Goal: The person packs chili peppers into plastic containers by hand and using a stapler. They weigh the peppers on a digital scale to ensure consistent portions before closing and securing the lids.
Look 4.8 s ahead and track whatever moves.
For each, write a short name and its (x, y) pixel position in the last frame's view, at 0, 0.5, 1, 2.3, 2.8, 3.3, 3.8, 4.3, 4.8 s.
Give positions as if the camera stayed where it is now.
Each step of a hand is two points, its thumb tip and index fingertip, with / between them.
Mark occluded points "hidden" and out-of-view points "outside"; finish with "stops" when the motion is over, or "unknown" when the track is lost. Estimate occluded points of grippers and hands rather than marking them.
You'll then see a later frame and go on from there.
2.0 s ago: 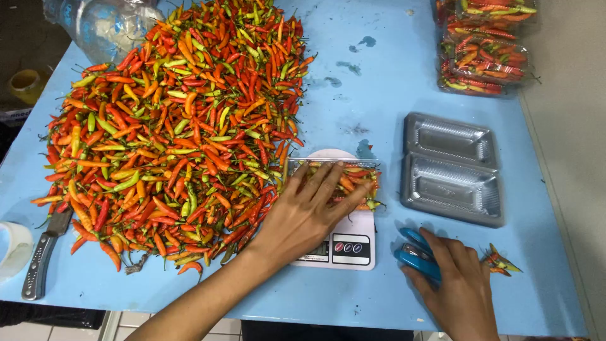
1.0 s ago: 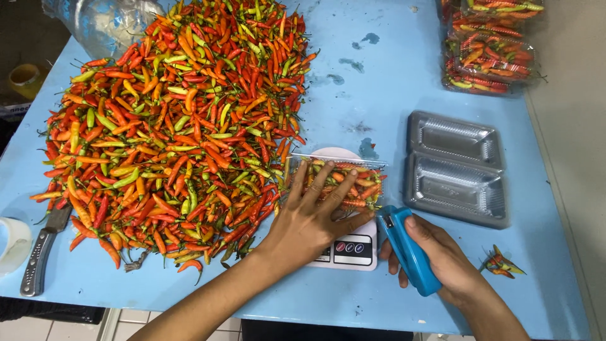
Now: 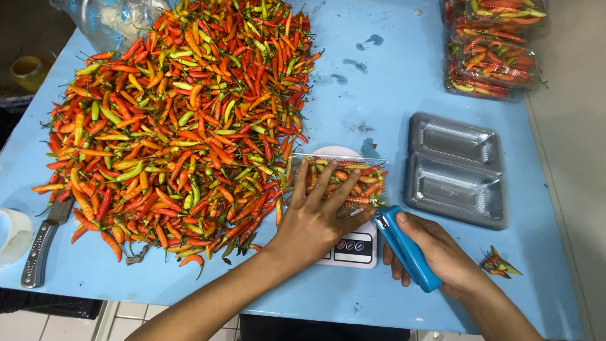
blue stapler: (408, 248) (407, 247) (407, 244) (377, 260) (391, 256) (392, 256) (394, 258) (388, 258) (380, 253)
clear plastic container packed with chilies: (337, 183) (336, 184) (334, 185) (352, 175) stops
left hand: (358, 217)/(374, 208) (360, 218)/(372, 210) (354, 214)/(374, 205) (342, 220)/(354, 214) (355, 219)/(362, 194) (343, 217)/(368, 191) (348, 206)/(367, 189) (340, 219)/(351, 213) (345, 222)/(342, 218)
right hand: (397, 212)/(385, 247) (395, 207)/(385, 236) (409, 205)/(381, 237) (363, 226)/(345, 231) (385, 225)/(365, 239) (387, 225)/(365, 234) (391, 227)/(370, 238) (382, 227)/(362, 237) (368, 218)/(350, 231)

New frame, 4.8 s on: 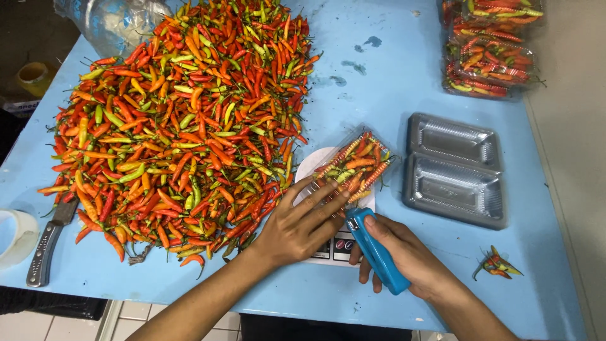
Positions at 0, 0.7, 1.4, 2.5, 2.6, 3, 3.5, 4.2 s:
blue stapler: (378, 251) (379, 250) (379, 252) (442, 263) stops
clear plastic container packed with chilies: (349, 173) (345, 172) (346, 171) (356, 162) (358, 164) (359, 160) (513, 68) (526, 39)
left hand: (342, 220)/(340, 216) (343, 221)/(340, 218) (346, 223)/(339, 224) (340, 207)/(330, 156) (337, 205)/(319, 147) (336, 187)/(310, 144) (479, 92)/(459, 50) (492, 45)/(484, 22)
right hand: (366, 217)/(349, 230) (359, 218)/(346, 234) (355, 223)/(361, 245) (436, 235)/(445, 204) (429, 196)/(431, 169) (396, 156)/(404, 132) (559, 73)/(567, 70) (557, 69)/(565, 50)

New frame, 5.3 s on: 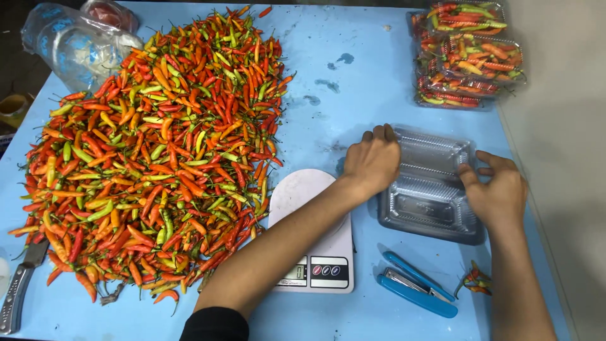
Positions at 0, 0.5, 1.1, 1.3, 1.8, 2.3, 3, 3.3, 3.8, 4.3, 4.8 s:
clear hinged plastic container: (432, 180) (438, 177) (447, 176) (446, 170) (456, 167) (455, 166) (454, 165) (450, 168) (448, 178) (448, 182) (446, 182)
left hand: (388, 161)/(385, 131) (403, 159)/(388, 121) (402, 147)/(401, 145) (401, 138)/(400, 139) (414, 154)/(406, 152) (412, 136)/(411, 123) (402, 144)/(411, 101) (403, 140)/(418, 97) (430, 113)/(413, 120) (435, 129)/(417, 137) (437, 121)/(417, 127)
right hand: (463, 166)/(477, 156) (486, 154)/(495, 155) (508, 155)/(515, 159) (496, 153)/(505, 151) (511, 154)/(523, 162) (518, 154)/(527, 158) (512, 162)/(545, 132) (506, 168)/(542, 125) (507, 162)/(534, 133) (508, 165)/(538, 135) (508, 156)/(509, 138)

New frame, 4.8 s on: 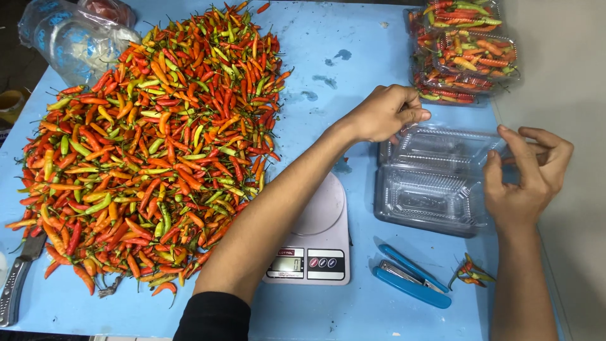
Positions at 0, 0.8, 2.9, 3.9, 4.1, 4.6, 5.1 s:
clear hinged plastic container: (438, 175) (434, 177) hidden (315, 168) (315, 174) stops
left hand: (429, 115)/(411, 121) (428, 118)/(411, 123) (415, 104)/(425, 111) (268, 153)/(271, 147) (233, 145)/(227, 128) (191, 100)/(148, 54) (192, 96)/(153, 69)
right hand: (499, 149)/(500, 131) (473, 140)/(475, 144) unknown

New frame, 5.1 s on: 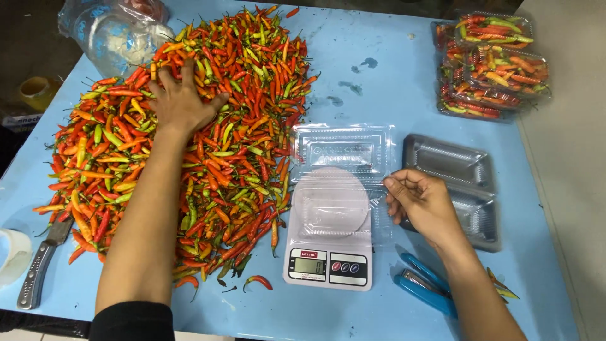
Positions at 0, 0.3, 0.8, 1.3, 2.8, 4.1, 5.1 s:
handful of chili peppers: hidden (186, 87) (189, 88) (187, 89) (312, 152) (348, 208) (340, 205)
left hand: (228, 94)/(193, 66) (214, 101)/(194, 73) (215, 102)/(200, 78) (211, 102)/(196, 79) (324, 176)/(333, 144) (331, 225)/(366, 207) (320, 207)/(333, 188)
right hand: (387, 182)/(386, 188) (386, 182)/(385, 188) (387, 181)/(383, 185) (388, 181)/(384, 186) (384, 181)/(380, 180) (385, 183)/(379, 175) (388, 215)/(384, 206)

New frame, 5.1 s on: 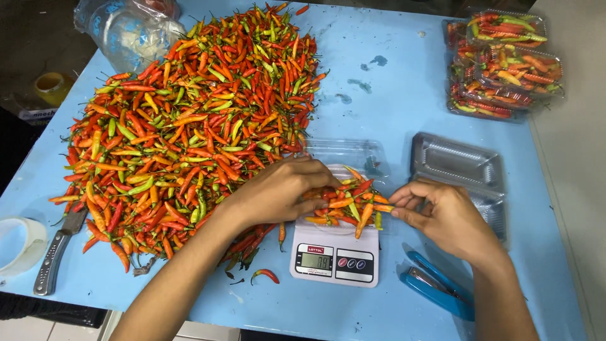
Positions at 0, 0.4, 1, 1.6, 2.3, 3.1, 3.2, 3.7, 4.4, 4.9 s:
left hand: (327, 204)/(340, 185) (332, 241)/(350, 184) (334, 218)/(344, 182) (327, 205)/(325, 198) (334, 214)/(340, 182) (303, 202)/(304, 170) (299, 202)/(300, 171) (218, 144)/(210, 122) (218, 126)/(196, 104) (212, 123)/(196, 111)
right hand: (395, 213)/(391, 205) (379, 216)/(374, 210) (381, 181)/(370, 167) (361, 186)/(350, 179) (381, 210)/(368, 192) (469, 257)/(465, 241) (465, 256)/(461, 239) (453, 249)/(448, 235) (447, 250)/(443, 235) (447, 250)/(442, 236)

